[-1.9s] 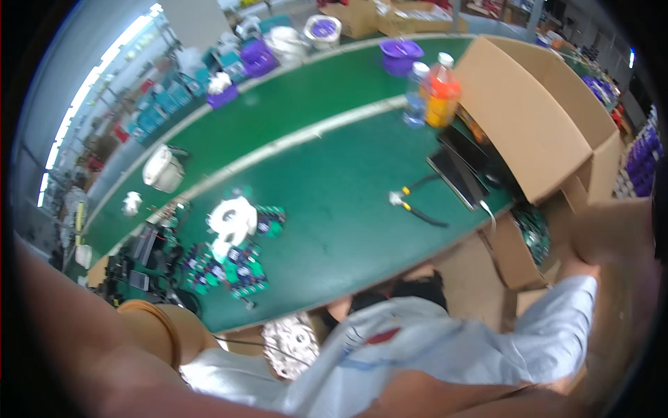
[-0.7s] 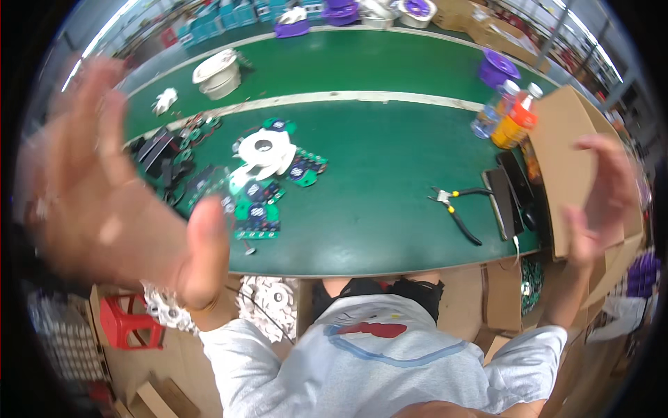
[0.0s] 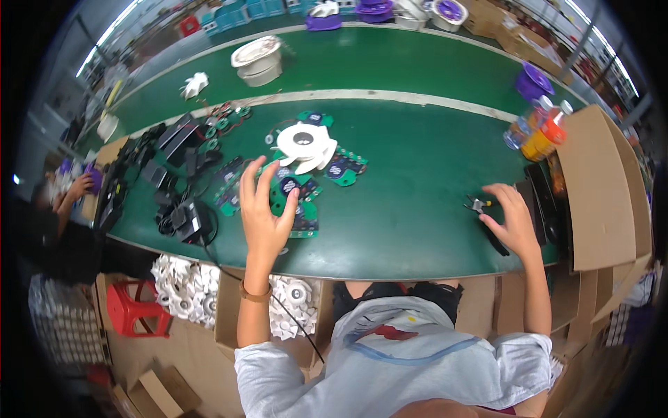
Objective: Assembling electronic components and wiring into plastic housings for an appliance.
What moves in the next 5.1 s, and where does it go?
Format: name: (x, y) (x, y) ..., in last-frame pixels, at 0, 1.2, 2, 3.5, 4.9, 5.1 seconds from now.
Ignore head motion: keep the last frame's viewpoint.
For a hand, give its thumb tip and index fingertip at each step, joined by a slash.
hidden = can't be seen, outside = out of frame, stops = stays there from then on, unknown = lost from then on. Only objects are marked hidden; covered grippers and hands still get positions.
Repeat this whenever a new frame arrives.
yellow and black wire cutters: (484, 209) (462, 183) (456, 130) (483, 269) (478, 287) (478, 284)
white plastic appliance housing: (258, 61) (258, 61) (287, 58) (443, 223) stops
green display circuit board: hidden hidden (317, 48) (420, 280) (417, 299) (415, 300)
left hand: (291, 193)/(278, 165) (237, 300)/(235, 291) (284, 52)/(272, 63) (429, 296)/(424, 265) (427, 308)/(427, 293) (424, 309)/(425, 295)
right hand: (486, 217)/(489, 189) (467, 202)/(472, 194) (456, 143)/(456, 135) (490, 287)/(494, 271) (483, 302)/(489, 289) (484, 299)/(489, 285)

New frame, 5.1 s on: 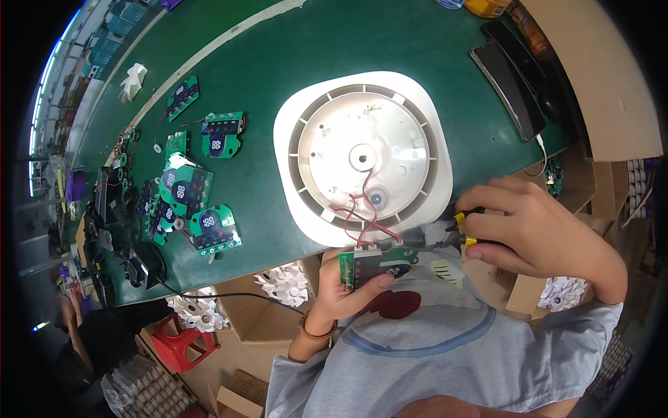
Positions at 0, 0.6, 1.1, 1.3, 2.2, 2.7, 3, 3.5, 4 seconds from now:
yellow and black wire cutters: (457, 230) (470, 208) (451, 246) (458, 245) (468, 252) (483, 185) (478, 180) (506, 169) (472, 139)
white plastic appliance housing: (363, 158) (363, 158) (363, 158) (363, 158) (363, 158) (388, 154) (370, 145) (370, 145) (351, 97)
green display circuit board: (376, 265) (382, 266) (390, 274) (388, 272) (394, 273) (420, 270) (323, 291) (274, 219) (239, 159)
left hand: (390, 277)/(386, 257) (390, 277)/(384, 257) (399, 285)/(398, 263) (399, 278)/(396, 258) (400, 276)/(391, 261) (415, 269)/(427, 249) (358, 305)/(347, 275) (266, 203)/(196, 157) (349, 171)/(317, 120)
right hand: (471, 255)/(475, 232) (472, 243)/(482, 225) (465, 273)/(467, 251) (471, 271)/(473, 249) (482, 281)/(490, 268) (492, 212)/(500, 197) (488, 208)/(498, 191) (508, 198)/(518, 181) (474, 159)/(481, 148)

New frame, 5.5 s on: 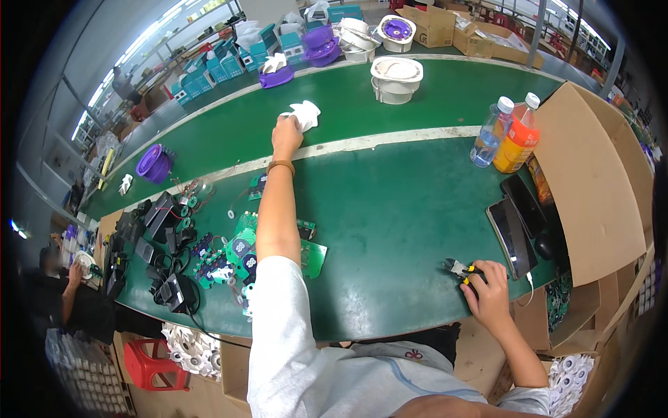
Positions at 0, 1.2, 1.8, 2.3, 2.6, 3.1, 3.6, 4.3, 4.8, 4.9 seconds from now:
yellow and black wire cutters: (466, 274) (340, 281) (334, 282) (366, 266) (344, 270) stops
green display circuit board: (311, 257) (311, 257) (311, 257) (311, 257) (311, 257) (298, 250) (287, 247) (312, 316) (305, 310) (303, 306)
green display circuit board: (264, 296) (264, 296) (269, 295) (281, 301) (279, 311) (293, 338) (277, 306) (297, 270) (307, 270) (309, 268)
left hand: (304, 132)/(295, 126) (233, 368)/(227, 365) (275, 298)/(256, 285) (284, 300)/(260, 291) (282, 311)/(254, 302) (280, 340)/(267, 311) (269, 321)/(269, 297) (272, 296)/(277, 261) (310, 310)/(303, 276) (316, 308)/(306, 277)
right hand: (463, 290)/(471, 281) (423, 238)/(425, 228) (415, 245)/(414, 228) (427, 241)/(432, 223) (422, 233)/(424, 212) (332, 250)/(320, 247) (314, 248)/(303, 244) (324, 288)/(319, 281) (318, 294)/(308, 279) (318, 292)/(309, 270)

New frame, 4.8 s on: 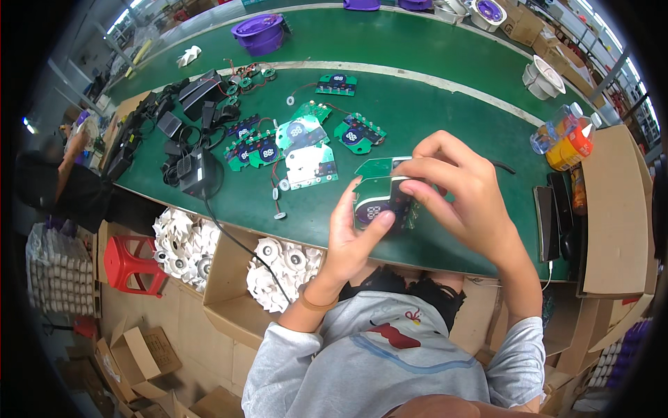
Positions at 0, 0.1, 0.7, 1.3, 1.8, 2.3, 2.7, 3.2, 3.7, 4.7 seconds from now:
green display circuit board: (384, 204) (383, 199) (318, 206) (302, 186) (341, 158) (363, 153) (358, 164) (356, 183) (365, 196) (354, 207)
green display circuit board: (380, 169) (383, 168) (318, 185) (294, 175) (333, 143) (356, 145) (355, 161) (360, 206) (358, 216) (358, 220)
green display circuit board: (359, 134) (359, 134) (359, 134) (374, 114) (406, 141) (373, 172) (370, 174) (355, 172) (365, 184) (364, 195)
left hand: (381, 210)/(378, 172) (386, 210)/(379, 175) (308, 218)/(312, 186) (292, 189)/(295, 166) (338, 164)/(331, 141) (334, 180)/(357, 154) (342, 183)/(346, 168) (352, 202)/(347, 141) (385, 197)/(368, 157) (365, 210)/(378, 179)
right hand: (408, 189)/(404, 168) (408, 186)/(411, 157) (383, 152)/(385, 124) (382, 117)/(383, 109) (427, 120)/(419, 118) (378, 165)/(389, 154) (371, 193)/(383, 130) (377, 206)/(366, 149) (391, 218)/(375, 177) (384, 242)/(368, 196)

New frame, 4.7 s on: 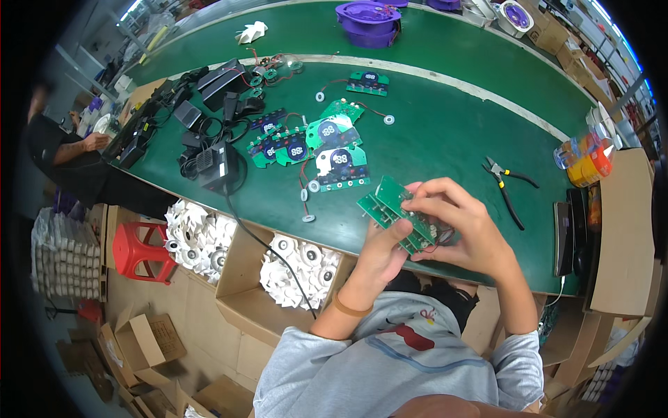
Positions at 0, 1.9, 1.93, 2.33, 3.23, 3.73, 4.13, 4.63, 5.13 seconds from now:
green display circuit board: (392, 217) (357, 219) (357, 219) (348, 223) (336, 222) (353, 225) (342, 223) (323, 226) (328, 223)
green display circuit board: (382, 222) (347, 225) (347, 225) (337, 230) (326, 230) (343, 230) (333, 230) (314, 233) (319, 229)
green display circuit board: (401, 205) (369, 208) (369, 208) (358, 214) (347, 212) (358, 216) (345, 214) (329, 216) (333, 213)
green display circuit board: (342, 167) (342, 167) (342, 167) (342, 167) (382, 161) (350, 203) (341, 201) (327, 205) (331, 202)
green display circuit board: (333, 133) (333, 133) (333, 133) (333, 133) (333, 133) (333, 133) (333, 133) (342, 135) (357, 139)
left hand: (403, 221)/(412, 187) (367, 216)/(373, 184) (367, 216)/(373, 184) (352, 217)/(362, 194) (362, 214)/(333, 178) (371, 219)/(356, 193) (357, 214)/(352, 190) (322, 215)/(334, 184) (336, 215)/(335, 183)
right hand: (418, 253)/(407, 208) (389, 238)/(369, 200) (390, 239)/(367, 202) (375, 232)/(355, 205) (400, 161)/(394, 147) (361, 203)/(357, 186) (364, 198)/(348, 186) (350, 140)/(355, 112) (360, 138)/(343, 109)

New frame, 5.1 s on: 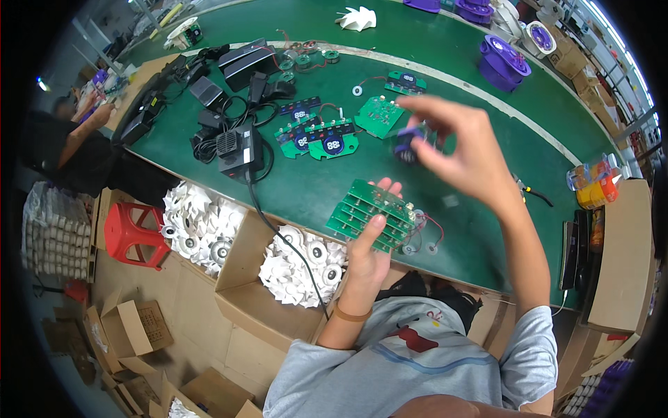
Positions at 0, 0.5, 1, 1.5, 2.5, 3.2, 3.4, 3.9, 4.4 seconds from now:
green display circuit board: (365, 224) (394, 221) (474, 242) (515, 264) (498, 227) (485, 238) (488, 243) (526, 208) (470, 205)
green display circuit board: (355, 230) (385, 227) (465, 251) (511, 270) (494, 235) (481, 245) (485, 251) (524, 213) (469, 213)
green display circuit board: (372, 214) (400, 213) (484, 234) (521, 257) (501, 219) (489, 231) (491, 235) (529, 203) (471, 196)
green display circuit board: (379, 203) (407, 204) (492, 225) (525, 248) (506, 211) (492, 223) (494, 227) (531, 196) (473, 188)
green display circuit board: (414, 141) (435, 200) (529, 228) (557, 257) (522, 209) (517, 213) (520, 215) (556, 181) (495, 169)
left hand: (379, 217)/(373, 183) (424, 219)/(403, 189) (499, 251)/(476, 189) (505, 235)/(529, 219) (487, 242)/(517, 178) (469, 243)/(485, 199) (474, 244)/(487, 205) (513, 213)/(518, 179) (445, 208)/(456, 171)
right hand: (416, 141)/(404, 108) (429, 208)/(424, 187) (508, 245)/(503, 213) (521, 279)/(542, 236) (490, 240)/(516, 206) (487, 246)/(508, 212) (492, 246)/(511, 214) (531, 217)/(545, 187) (481, 219)/(494, 174)

